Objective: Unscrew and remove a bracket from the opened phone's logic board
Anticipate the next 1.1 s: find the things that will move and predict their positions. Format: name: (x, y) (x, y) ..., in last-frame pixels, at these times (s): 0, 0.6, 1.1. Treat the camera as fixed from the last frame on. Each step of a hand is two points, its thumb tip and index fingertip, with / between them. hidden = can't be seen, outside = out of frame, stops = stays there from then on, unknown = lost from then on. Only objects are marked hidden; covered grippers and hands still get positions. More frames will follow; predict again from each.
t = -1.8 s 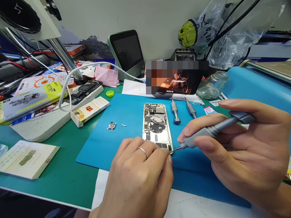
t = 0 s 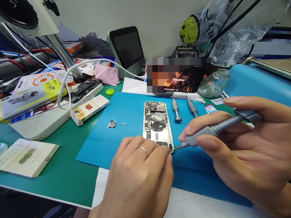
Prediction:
left hand: (163, 151)/(170, 155) (164, 151)/(166, 167) (163, 152)/(170, 152)
right hand: (188, 133)/(229, 102) (186, 133)/(226, 98) (189, 132)/(229, 95)

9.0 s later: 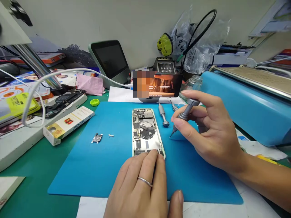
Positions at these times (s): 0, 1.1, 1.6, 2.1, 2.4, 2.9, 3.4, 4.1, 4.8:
gray precision screwdriver: (184, 116) (198, 127) (196, 128) (195, 129) (196, 130) (196, 131) stops
left hand: (172, 184)/(164, 154) (159, 159)/(167, 159) (157, 159)/(164, 156) (156, 157)/(165, 159) (157, 158)/(166, 160) (156, 157)/(166, 162) (155, 157)/(164, 167) (157, 159)/(167, 156) (156, 159)/(166, 161)
right hand: (174, 119)/(180, 93) (184, 131)/(206, 94) (185, 131)/(207, 93) (186, 135)/(206, 96) (186, 137)/(205, 96) (185, 137)/(205, 96) (184, 134)/(206, 96) (185, 139)/(203, 99) (184, 137)/(203, 99)

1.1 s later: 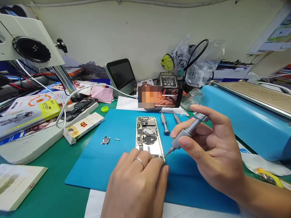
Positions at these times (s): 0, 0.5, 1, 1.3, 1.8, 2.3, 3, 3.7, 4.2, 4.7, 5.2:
left hand: (158, 162)/(165, 164) (157, 163)/(163, 161) (155, 161)/(164, 164) (156, 162)/(164, 165) (155, 161)/(165, 166) (155, 161)/(163, 170) (156, 162)/(165, 161) (155, 162)/(164, 165) (155, 162)/(165, 165) (154, 162)/(164, 163) (155, 163)/(164, 167)
right hand: (177, 137)/(191, 109) (178, 137)/(192, 108) (178, 141)/(190, 111) (178, 142)/(190, 111) (177, 142)/(190, 111) (177, 140)/(190, 111) (177, 143)/(188, 113) stops

